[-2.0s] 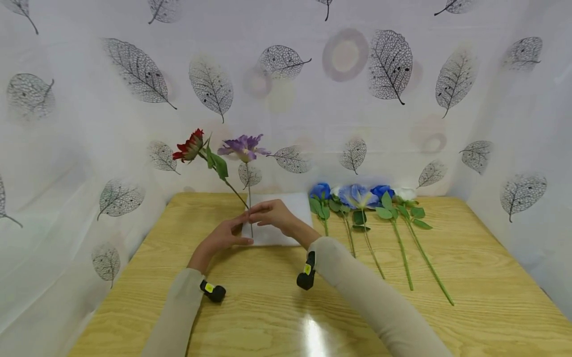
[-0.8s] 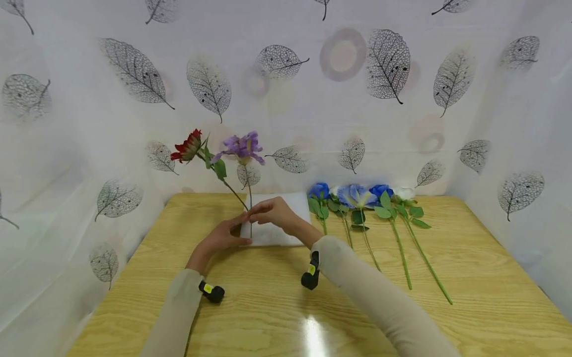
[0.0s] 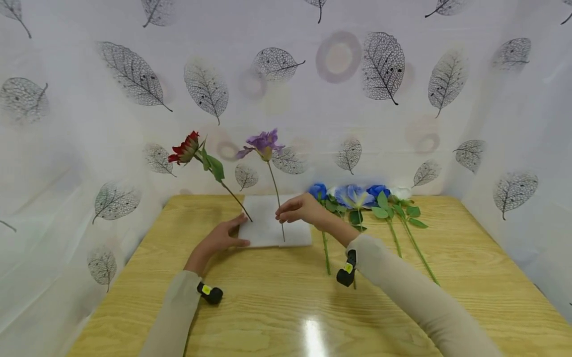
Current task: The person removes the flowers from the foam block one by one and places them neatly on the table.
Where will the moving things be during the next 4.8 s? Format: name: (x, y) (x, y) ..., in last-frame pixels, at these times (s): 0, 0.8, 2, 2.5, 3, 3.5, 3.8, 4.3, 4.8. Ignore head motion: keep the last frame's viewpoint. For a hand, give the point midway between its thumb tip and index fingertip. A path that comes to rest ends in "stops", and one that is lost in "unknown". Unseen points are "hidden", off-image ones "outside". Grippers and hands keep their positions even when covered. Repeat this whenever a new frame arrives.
purple flower: (271, 173) (337, 173) (435, 183) (443, 195) (438, 209) (433, 215) (433, 220) stops
right hand: (278, 215) (337, 214) (430, 221) (443, 234) (443, 243) (440, 247) (439, 249) (439, 248) (439, 241)

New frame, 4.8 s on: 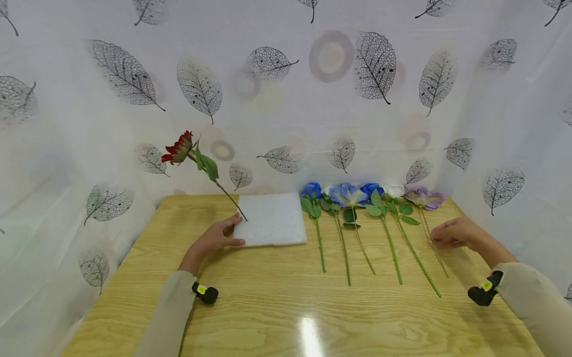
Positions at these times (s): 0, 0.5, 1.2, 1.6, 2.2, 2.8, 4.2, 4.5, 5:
right hand: (431, 237) (405, 214) (300, 198) (262, 202) (242, 202) (237, 207) stops

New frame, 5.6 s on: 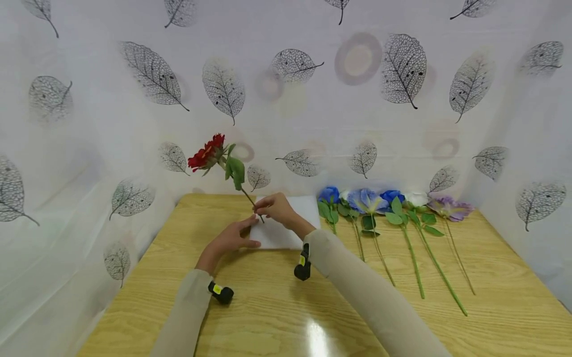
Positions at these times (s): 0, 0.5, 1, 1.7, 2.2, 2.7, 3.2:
red flower with green leaves: (231, 173) (231, 163) (238, 163) (262, 168) (283, 174) (315, 175) (344, 176)
right hand: (253, 210) (254, 204) (258, 207) (276, 215) (298, 222) (329, 222) (355, 225)

